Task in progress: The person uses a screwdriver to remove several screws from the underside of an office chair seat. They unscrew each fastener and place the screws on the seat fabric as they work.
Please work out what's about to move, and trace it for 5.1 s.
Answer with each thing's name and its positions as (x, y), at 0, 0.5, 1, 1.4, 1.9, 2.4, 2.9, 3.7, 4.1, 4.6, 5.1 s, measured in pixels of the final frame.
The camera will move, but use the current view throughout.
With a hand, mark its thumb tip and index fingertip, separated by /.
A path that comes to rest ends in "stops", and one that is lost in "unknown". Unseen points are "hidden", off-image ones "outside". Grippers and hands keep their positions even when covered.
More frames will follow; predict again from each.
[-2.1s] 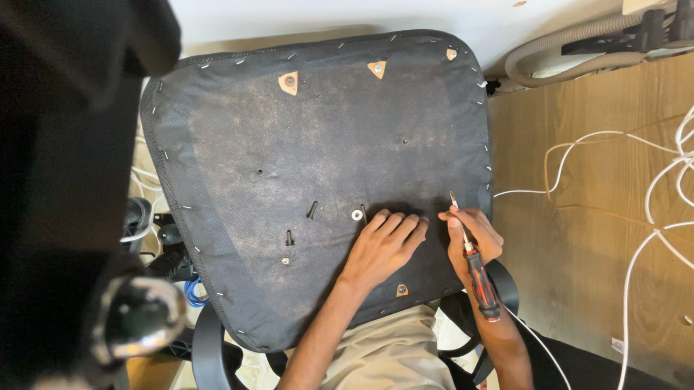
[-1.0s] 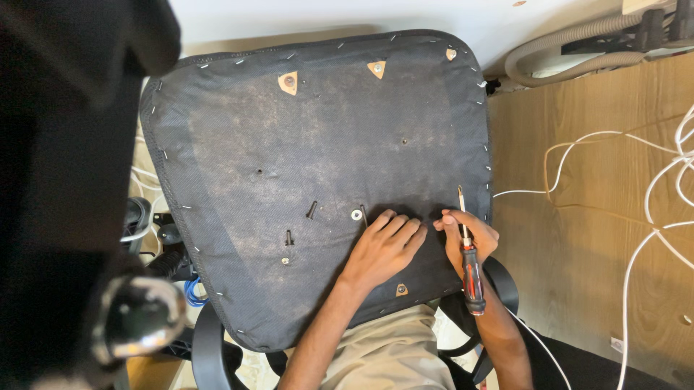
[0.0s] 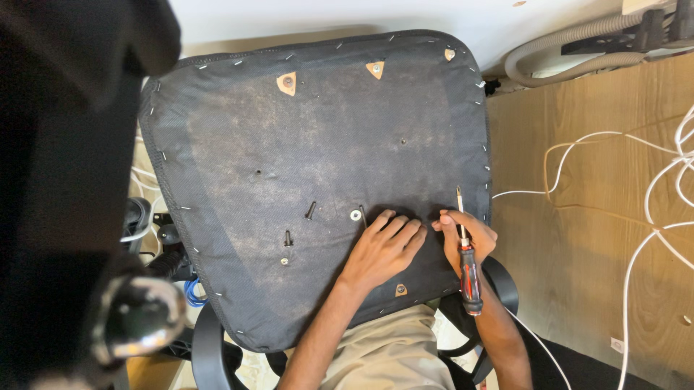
red and black screwdriver: (468, 265) (467, 266) (468, 266) (468, 266) (467, 266) (467, 266) (467, 267) (460, 297) (436, 310) (392, 268) (363, 270)
black fabric chair seat: (322, 182) (322, 182) (322, 182) (322, 182) (322, 182) (322, 182) (322, 182) (336, 182) (350, 182) stops
left hand: (414, 246)/(420, 227) (410, 248)/(424, 229) (421, 242)/(418, 224) (413, 242)/(421, 227) (423, 244)/(419, 225) (421, 241)/(420, 225) (403, 229)/(414, 207) (371, 227)/(378, 214) (308, 232)/(318, 227) (311, 222)/(320, 216) (288, 253)/(316, 224)
right hand: (444, 213)/(446, 212) (445, 212)/(446, 212) (443, 213)/(446, 213) (443, 214)/(445, 212) (442, 213)/(446, 213) (443, 214)/(445, 214) (454, 217)/(453, 211) (438, 252)/(432, 219) (384, 269)/(376, 252) (333, 265)/(341, 265) (308, 257)/(322, 259)

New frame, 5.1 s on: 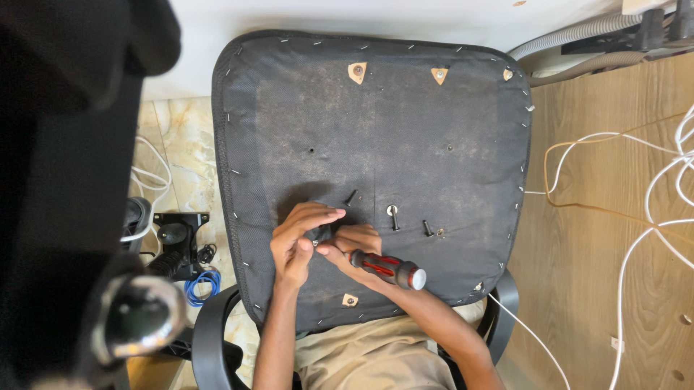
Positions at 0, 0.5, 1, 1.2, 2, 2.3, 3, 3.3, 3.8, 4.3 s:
red and black screwdriver: (375, 265) (358, 278) (321, 295) (316, 288) (312, 296) (320, 302) (325, 292) (331, 291) (344, 296) (324, 301)
left hand: (310, 243)/(335, 217) (322, 273)/(345, 239) (320, 275)/(324, 252) (312, 278)/(321, 254) (311, 278)/(322, 265) (312, 281)/(322, 270) (334, 271)/(312, 268) (326, 272)/(323, 254) (335, 284)/(325, 271) (336, 281)/(319, 270)
right hand: (321, 251)/(334, 254) (321, 253)/(328, 255) (317, 263)/(322, 256) (315, 259)/(320, 254) (314, 267)/(318, 257) (315, 270)/(320, 262) (320, 278)/(325, 260) (323, 261)/(329, 256) (322, 265)/(324, 252) (317, 268)/(326, 261)

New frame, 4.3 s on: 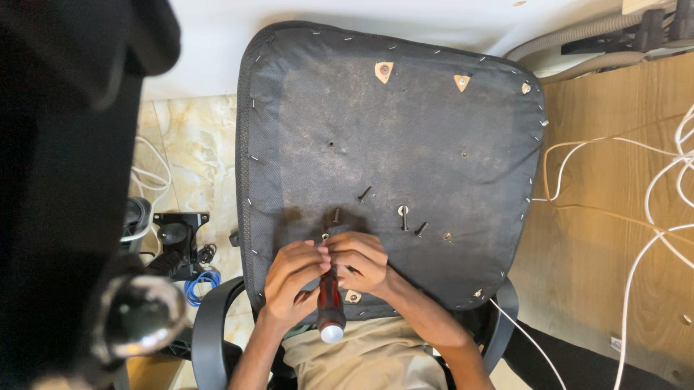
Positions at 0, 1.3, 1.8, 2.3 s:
left hand: (342, 277)/(326, 266) (320, 270)/(329, 254) (339, 276)/(324, 264) (333, 272)/(333, 254)
right hand: (323, 264)/(332, 258) (330, 250)/(331, 251) (326, 258)/(330, 252) (327, 259)/(332, 251)

